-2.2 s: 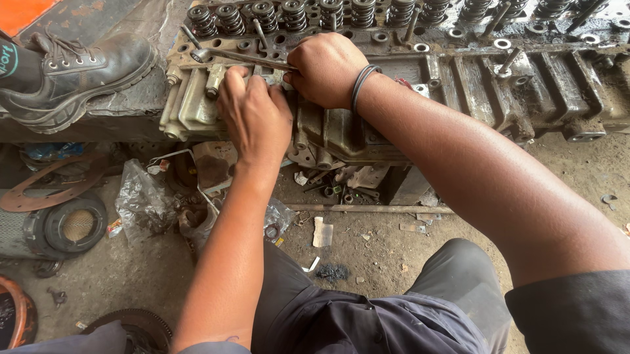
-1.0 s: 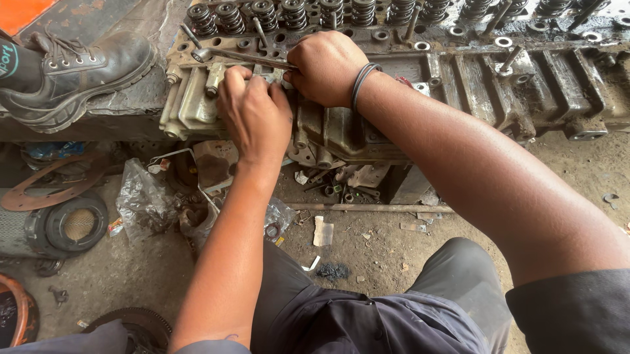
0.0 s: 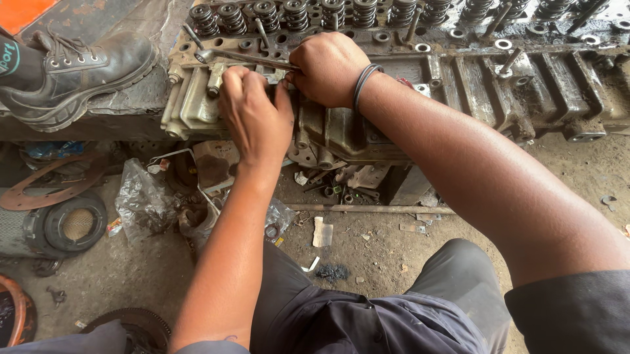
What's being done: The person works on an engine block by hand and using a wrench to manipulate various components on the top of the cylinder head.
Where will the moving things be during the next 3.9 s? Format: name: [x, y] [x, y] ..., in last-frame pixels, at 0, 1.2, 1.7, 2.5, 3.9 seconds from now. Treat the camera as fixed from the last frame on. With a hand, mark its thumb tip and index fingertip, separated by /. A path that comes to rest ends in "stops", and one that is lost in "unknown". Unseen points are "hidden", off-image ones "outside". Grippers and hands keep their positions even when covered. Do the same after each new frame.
left hand: [279, 88]/[266, 90] [277, 98]/[268, 87] stops

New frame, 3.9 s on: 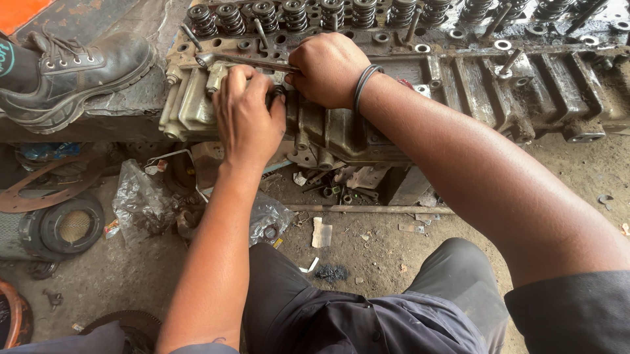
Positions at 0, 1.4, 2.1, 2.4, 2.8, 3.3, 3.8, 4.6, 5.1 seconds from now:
offset ring wrench: [280, 67] [281, 67] [281, 65] [283, 65] [289, 69] [283, 70] [269, 59] [202, 16] [218, 29]
long steel bolt: [278, 90] [278, 92] [237, 60] outside outside outside outside hidden hidden
left hand: [279, 97]/[269, 92] [282, 103]/[269, 93] [239, 92]/[228, 88] outside outside outside [193, 99]/[180, 81] [217, 106]/[217, 80] [223, 107]/[216, 83]
right hand: [289, 80]/[304, 74] [291, 79]/[307, 73] [294, 77]/[308, 75] [296, 77]/[308, 75] [296, 79]/[308, 77] [298, 82]/[309, 80] [286, 74]/[299, 73] [199, 36]/[194, 29] [206, 71]/[213, 64]

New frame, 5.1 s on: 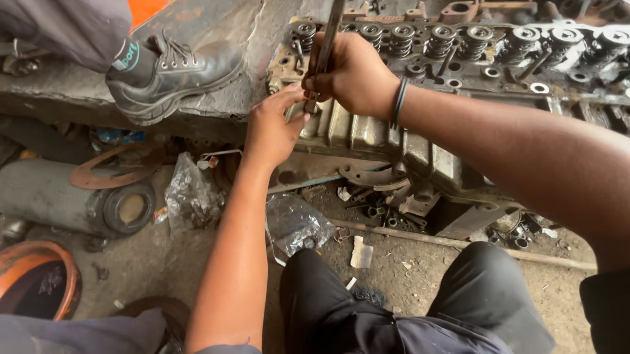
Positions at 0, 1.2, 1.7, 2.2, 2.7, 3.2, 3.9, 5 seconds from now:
offset ring wrench: [328, 41] [297, 46] [297, 39] [268, 65] [242, 89] [236, 83] [315, 28] [286, 68]
left hand: [306, 115]/[305, 91] [302, 118]/[297, 90] [317, 105]/[262, 65] [305, 96]/[270, 83] [248, 77]/[254, 79] [218, 60]/[229, 66] [324, 38]/[317, 51] [290, 93]/[277, 85]
right hand: [305, 80]/[314, 74] [279, 61]/[293, 63] [364, 57]/outside [129, 21]/[145, 12] [275, 86]/[289, 76] [312, 119]/[326, 108] [322, 108]/[326, 103] [306, 89]/[313, 90]

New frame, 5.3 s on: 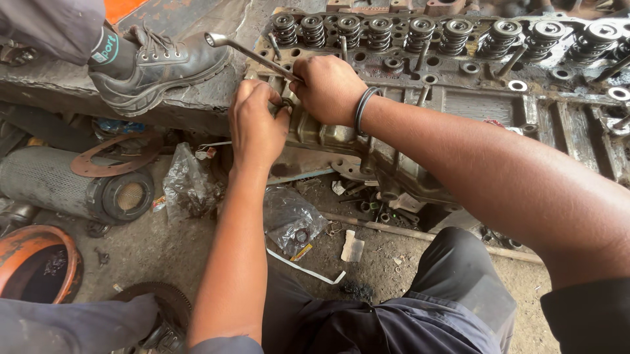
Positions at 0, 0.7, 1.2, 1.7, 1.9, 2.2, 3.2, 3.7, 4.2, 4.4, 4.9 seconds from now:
left hand: [283, 109]/[274, 101] [284, 109]/[275, 102] [285, 106]/[275, 101] [282, 102]/[274, 103] [286, 106]/[273, 103] [286, 106]/[275, 103] [285, 106]/[275, 103] [280, 103]/[275, 102] [279, 110]/[274, 102] [290, 108]/[271, 100] [285, 101]/[269, 87]

